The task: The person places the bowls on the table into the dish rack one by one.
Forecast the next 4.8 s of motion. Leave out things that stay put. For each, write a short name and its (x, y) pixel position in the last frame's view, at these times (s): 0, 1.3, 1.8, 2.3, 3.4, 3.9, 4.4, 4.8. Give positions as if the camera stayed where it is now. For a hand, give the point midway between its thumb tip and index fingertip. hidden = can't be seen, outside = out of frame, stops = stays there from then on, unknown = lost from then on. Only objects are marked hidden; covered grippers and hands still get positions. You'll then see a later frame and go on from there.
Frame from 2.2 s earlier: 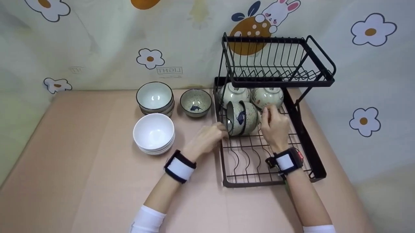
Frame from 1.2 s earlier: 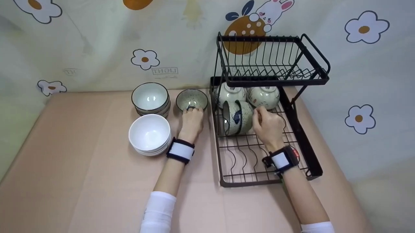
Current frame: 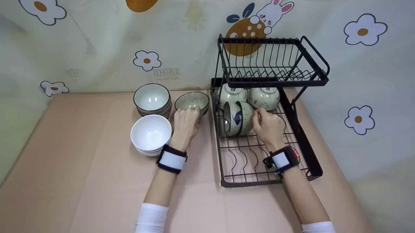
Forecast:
speckled green bowl with blue fish: (192, 102) (230, 113) (246, 121) (249, 122) (272, 113) (276, 109) (273, 111) (270, 113)
left hand: (192, 118) (219, 129) unknown
right hand: (254, 115) (256, 108) (255, 109) (256, 115) (282, 105) (287, 101) (281, 102) (276, 104)

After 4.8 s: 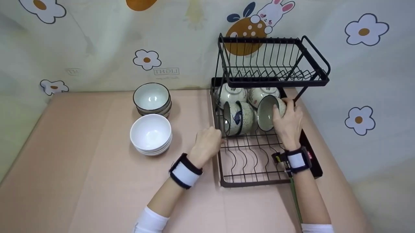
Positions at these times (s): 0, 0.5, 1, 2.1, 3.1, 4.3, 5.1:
speckled green bowl with blue fish: (270, 113) (268, 114) (267, 115) (260, 115) (256, 117) stops
white bowl: (151, 132) (151, 132) (151, 132) (151, 132) (151, 132) (150, 132) (219, 114)
left hand: (219, 143) (219, 143) (220, 143) (220, 143) (208, 135) (167, 132) (210, 137)
right hand: (277, 104) (273, 105) (270, 105) (258, 108) (264, 105) (270, 105) (257, 109)

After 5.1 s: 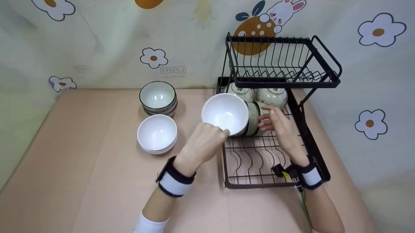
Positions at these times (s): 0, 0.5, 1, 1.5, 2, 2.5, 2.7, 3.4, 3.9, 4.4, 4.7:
white bowl: (225, 115) (248, 124) (275, 112) (290, 109) (288, 111) (279, 115) (274, 118) stops
left hand: (215, 137) (234, 146) (225, 127) (224, 149) (224, 150) (224, 150) (223, 149) (221, 149) (213, 141) (174, 132) (173, 132)
right hand: (264, 110) (259, 111) (287, 101) (303, 99) (294, 101) (277, 107) (271, 111) (268, 113) (272, 110) stops

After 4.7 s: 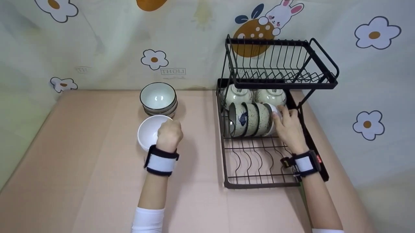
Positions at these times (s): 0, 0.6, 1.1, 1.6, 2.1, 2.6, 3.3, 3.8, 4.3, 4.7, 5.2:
white bowl: (154, 133) (154, 133) (166, 123) (211, 113) (244, 123) (255, 123) (297, 109) (293, 111) (286, 117) (283, 119) (283, 119)
left hand: (173, 133) (173, 133) (180, 134) (206, 135) (230, 145) (232, 138) (224, 155) stops
right hand: (274, 110) (274, 111) (276, 109) (268, 110) (258, 113) (267, 111) (305, 100) (296, 103) (286, 108) (282, 111) (280, 112)

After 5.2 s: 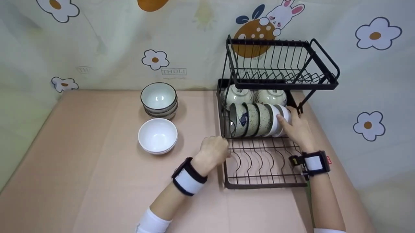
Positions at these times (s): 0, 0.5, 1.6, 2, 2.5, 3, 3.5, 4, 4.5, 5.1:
white bowl: (158, 135) (158, 135) (156, 135) (160, 130) (186, 114) (227, 117) (247, 127) (251, 132) (251, 144) (246, 153)
left hand: (224, 155) (192, 134) (175, 134) (177, 133) (190, 133) (216, 139) (233, 148) (237, 146) (223, 157) (221, 156)

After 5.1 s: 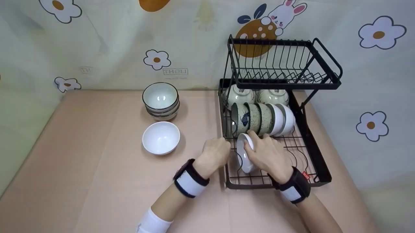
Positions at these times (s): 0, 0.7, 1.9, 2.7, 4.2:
white bowl: (161, 138) (161, 138) (164, 133) (222, 115) (265, 125)
left hand: (222, 156) (200, 140) (183, 135) (212, 134) (231, 144)
right hand: (245, 138) (246, 139) (252, 128) (259, 120) (276, 112)

